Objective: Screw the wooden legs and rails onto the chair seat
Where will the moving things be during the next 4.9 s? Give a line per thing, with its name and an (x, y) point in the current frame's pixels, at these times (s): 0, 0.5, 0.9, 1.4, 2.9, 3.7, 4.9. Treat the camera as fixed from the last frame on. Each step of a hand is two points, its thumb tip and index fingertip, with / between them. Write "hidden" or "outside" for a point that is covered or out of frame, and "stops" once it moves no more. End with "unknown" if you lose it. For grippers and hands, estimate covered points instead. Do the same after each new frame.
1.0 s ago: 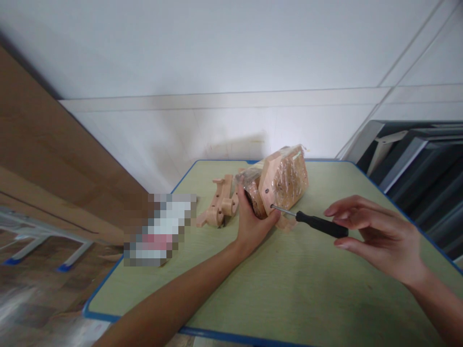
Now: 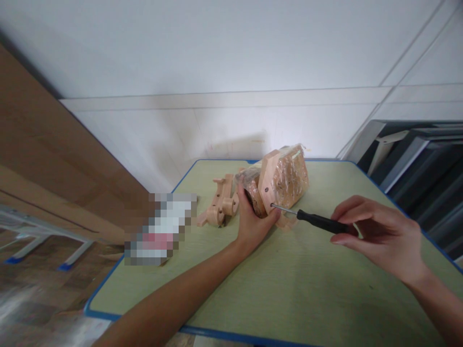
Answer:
right hand: (334, 242)/(344, 230) (341, 246)/(326, 237) (340, 242)/(326, 233) (336, 246)/(328, 229) (337, 238)/(332, 231) (342, 239)/(332, 229) (338, 235)/(335, 227)

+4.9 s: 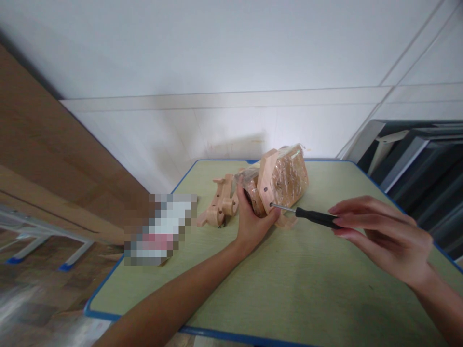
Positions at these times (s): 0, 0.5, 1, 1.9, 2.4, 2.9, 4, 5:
right hand: (338, 235)/(335, 227) (343, 238)/(333, 227) (342, 236)/(334, 225) (335, 238)/(336, 232) (342, 233)/(342, 219) (347, 232)/(335, 221) (335, 227)/(338, 218) (341, 231)/(330, 217)

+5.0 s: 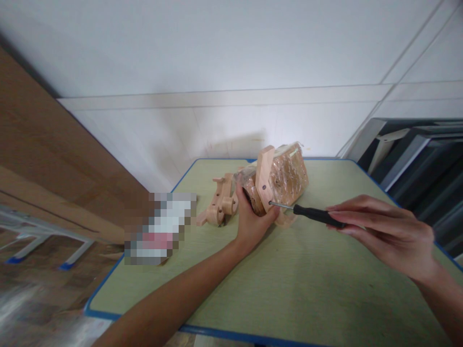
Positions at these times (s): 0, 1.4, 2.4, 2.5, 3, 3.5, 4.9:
right hand: (342, 230)/(331, 216) (336, 220)/(334, 212) (338, 230)/(338, 221) (338, 229)/(339, 219) (332, 232)/(339, 228) (335, 240)/(333, 235) (332, 223)/(338, 226)

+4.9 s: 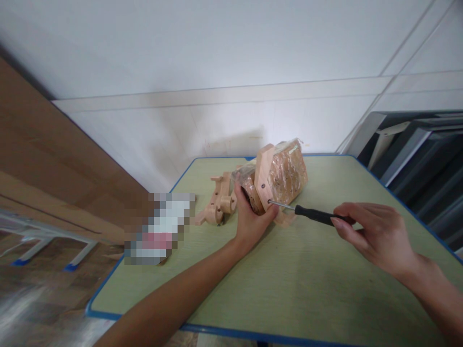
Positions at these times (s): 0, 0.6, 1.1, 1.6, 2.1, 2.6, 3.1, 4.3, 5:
right hand: (331, 220)/(338, 223) (334, 228)/(331, 215) (338, 229)/(326, 220) (328, 228)/(326, 216) (328, 232)/(329, 223) (331, 231)/(331, 225) (335, 229)/(327, 218) (330, 220)/(348, 241) (333, 228)/(325, 215)

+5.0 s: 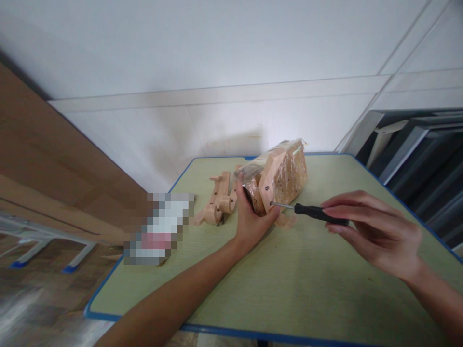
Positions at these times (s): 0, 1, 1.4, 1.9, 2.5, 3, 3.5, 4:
black-handled screwdriver: (308, 211) (310, 208) (310, 212) (325, 185) (332, 179) (330, 192) (338, 197) (340, 192)
plastic-wrapped wooden seat board: (282, 173) (281, 173) (281, 174) (277, 177) (276, 177) (284, 184) (293, 191) (294, 192)
left hand: (278, 207)/(240, 174) (277, 206)/(240, 174) (275, 207)/(240, 174) (274, 202)/(237, 173) (273, 202)/(237, 174) (275, 207)/(242, 175) (269, 208)/(254, 176) (271, 210)/(259, 180)
right hand: (332, 227)/(325, 214) (325, 215)/(339, 219) (327, 208)/(344, 235) (347, 180)/(351, 211) (333, 186)/(342, 201) (329, 197)/(337, 205) (332, 199)/(339, 207) (340, 185)/(339, 196)

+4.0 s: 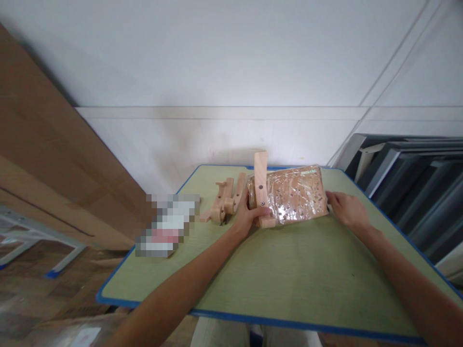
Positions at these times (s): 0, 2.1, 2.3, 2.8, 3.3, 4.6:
curved wooden leg: (261, 189) (260, 186) (259, 186) (258, 173) (261, 187) (264, 189)
curved wooden leg: (237, 194) hidden (219, 175) (220, 155) (295, 161) (277, 188)
left hand: (269, 210)/(259, 186) (256, 177)/(258, 189) (247, 184)/(255, 182) (251, 192)/(253, 187) (270, 207)/(254, 180) (274, 211)/(251, 181)

